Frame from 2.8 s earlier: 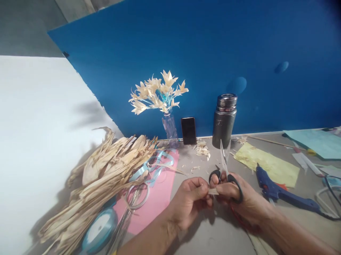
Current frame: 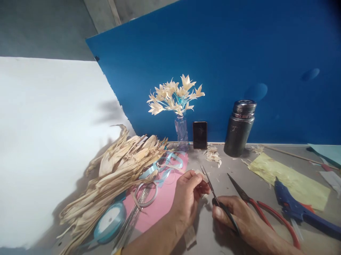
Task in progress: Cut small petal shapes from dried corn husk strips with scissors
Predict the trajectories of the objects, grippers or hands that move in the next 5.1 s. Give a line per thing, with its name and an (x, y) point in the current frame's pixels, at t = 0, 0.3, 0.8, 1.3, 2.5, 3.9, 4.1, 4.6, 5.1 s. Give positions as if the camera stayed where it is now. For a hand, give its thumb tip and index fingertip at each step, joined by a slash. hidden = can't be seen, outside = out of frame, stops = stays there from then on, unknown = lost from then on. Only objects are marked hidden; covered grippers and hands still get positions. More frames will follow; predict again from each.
black-handled scissors: (216, 200) (217, 200) (218, 200) (223, 195) (217, 198) (234, 186) (238, 185) (240, 183) (243, 177)
small corn husk piece: (202, 176) (202, 176) (202, 177) (204, 176) (208, 181) (217, 190) (217, 190) (218, 192) (220, 189)
left hand: (204, 175)/(202, 184) (204, 174)/(201, 183) (205, 177)/(200, 183) (209, 177)/(204, 185) (213, 180)/(209, 187) (219, 189)/(212, 190) (220, 191)/(213, 192) (215, 184)/(215, 193) (223, 191)/(218, 195)
right hand: (209, 210)/(225, 228) (209, 208)/(226, 228) (211, 208)/(231, 226) (211, 201)/(223, 214) (208, 206)/(222, 224) (217, 195)/(220, 192) (221, 192)/(223, 192) (224, 191)/(224, 190) (229, 182)/(228, 189)

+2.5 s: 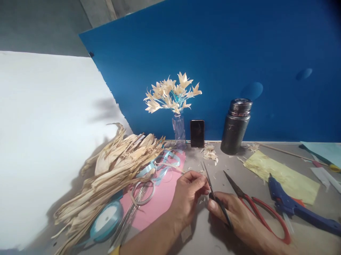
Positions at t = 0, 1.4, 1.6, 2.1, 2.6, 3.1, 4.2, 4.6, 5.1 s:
black-handled scissors: (213, 195) (229, 182) (233, 182) (235, 180) (238, 174) (212, 194) stops
small corn husk piece: (204, 178) (213, 187) (213, 187) (214, 189) (216, 186) (204, 173) (204, 180) stops
left hand: (208, 177)/(205, 184) (215, 186)/(208, 187) (216, 188)/(209, 189) (211, 181)/(211, 189) (219, 188)/(214, 191) (207, 177)/(203, 185) stops
right hand: (204, 202)/(217, 220) (213, 192)/(216, 189) (216, 189)/(219, 189) (220, 188)/(220, 187) (225, 179)/(223, 186) (205, 201)/(213, 220) (201, 206)/(218, 217) stops

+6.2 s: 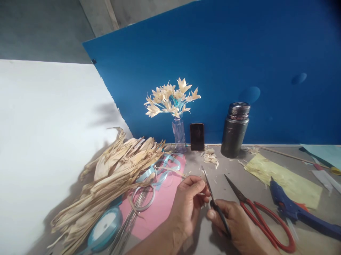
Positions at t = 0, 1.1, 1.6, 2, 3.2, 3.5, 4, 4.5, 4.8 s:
black-handled scissors: (214, 202) (212, 206) (213, 203) (233, 184) (220, 205) (220, 206) (220, 208) (219, 211) (221, 194)
small corn husk piece: (204, 182) (199, 177) (202, 179) (214, 192) (203, 182) (203, 182) (202, 183) (199, 183) (203, 180)
left hand: (206, 183)/(202, 187) (202, 179)/(198, 186) (206, 179)/(201, 188) (218, 191)/(211, 189) (202, 181)/(198, 184) (201, 182)/(197, 185) (200, 182)/(197, 186) (199, 181)/(195, 183) (202, 178)/(199, 183)
right hand: (203, 211)/(220, 226) (201, 215)/(221, 233) (204, 210)/(220, 235) (218, 193)/(220, 197) (218, 216)/(237, 239) (218, 222)/(237, 242) (218, 223)/(238, 241) (213, 228)/(239, 244) (212, 208)/(225, 220)

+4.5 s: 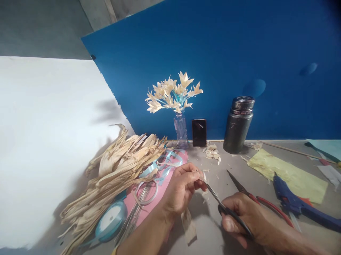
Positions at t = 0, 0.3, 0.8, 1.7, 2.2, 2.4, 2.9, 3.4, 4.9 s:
black-handled scissors: (222, 205) (224, 188) (239, 178) (230, 178) (242, 175) (241, 176) (265, 159) (255, 162) (220, 192)
small corn husk piece: (202, 178) (205, 175) (217, 191) (206, 171) (226, 188) (226, 188) hidden hidden hidden
wide corn husk strip: (189, 227) (189, 227) (189, 227) (189, 227) (189, 227) (189, 227) (189, 227) (189, 227) (195, 170)
left hand: (202, 175)/(197, 178) (205, 173)/(202, 178) (221, 189)/(215, 192) (205, 172)/(200, 172) (228, 189)/(220, 193) (229, 190)/(220, 194) (218, 164)/(212, 166) (206, 163)/(203, 164) (193, 177)/(191, 181)
right hand: (216, 221)/(242, 236) (215, 202)/(227, 213) (224, 188)/(225, 187) (221, 189)/(224, 194) (226, 185)/(230, 184) (227, 186)/(230, 184) (247, 162)/(246, 162) (241, 162)/(245, 172) (216, 196)/(219, 212)

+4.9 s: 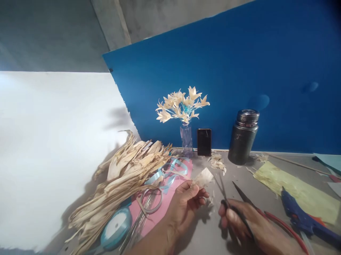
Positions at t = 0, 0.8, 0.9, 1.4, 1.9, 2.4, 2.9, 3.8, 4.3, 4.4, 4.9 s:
black-handled scissors: (227, 203) (221, 216) (221, 218) (232, 196) (229, 198) (231, 193) (236, 196) (217, 216) (218, 216) (225, 205) (232, 199)
wide corn husk strip: (201, 179) (202, 189) (200, 192) outside stops
small squarish corn husk piece: hidden hidden hidden (209, 205) (211, 204) (212, 199) (221, 209) (203, 189) (203, 190) (207, 195) (219, 218)
left hand: (200, 187)/(198, 191) (202, 195)/(198, 197) (200, 197)/(196, 198) (202, 207)/(204, 200) (205, 202)/(208, 199) (204, 199)/(208, 204) (216, 204)/(213, 210) (206, 192)/(200, 199) (208, 194)/(201, 201) (212, 199)/(205, 205) (228, 221)/(217, 223)
right hand: (223, 207)/(227, 225) (216, 230)/(237, 245) (217, 232)/(237, 249) (221, 200)/(237, 219) (218, 204)/(228, 220) (221, 197)/(225, 215) (226, 209)/(227, 207) (209, 231)/(228, 245) (210, 226)/(225, 242) (213, 216)/(222, 227) (222, 217)/(224, 216)

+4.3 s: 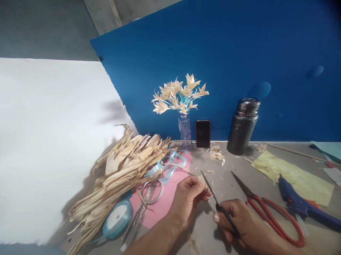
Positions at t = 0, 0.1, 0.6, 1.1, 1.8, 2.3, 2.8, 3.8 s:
black-handled scissors: (218, 204) (225, 193) (232, 188) (240, 186) (233, 191) (235, 189) (239, 189) (241, 185)
small squarish corn husk piece: (202, 181) (207, 185) (218, 206) (223, 207) (223, 212) (222, 206) (221, 205) (220, 200)
left hand: (208, 184)/(201, 190) (212, 188)/(205, 194) (228, 209)/(216, 211) (220, 207)/(219, 204) (227, 212)/(218, 213) (223, 206)/(217, 208) (214, 199)/(217, 205) (218, 198)/(212, 202)
right hand: (210, 214)/(224, 228) (212, 205)/(222, 214) (221, 205)/(224, 204) (226, 205)/(228, 201) (222, 211)/(227, 209) (219, 210)/(224, 206) (223, 206)/(228, 204) (225, 198)/(227, 197)

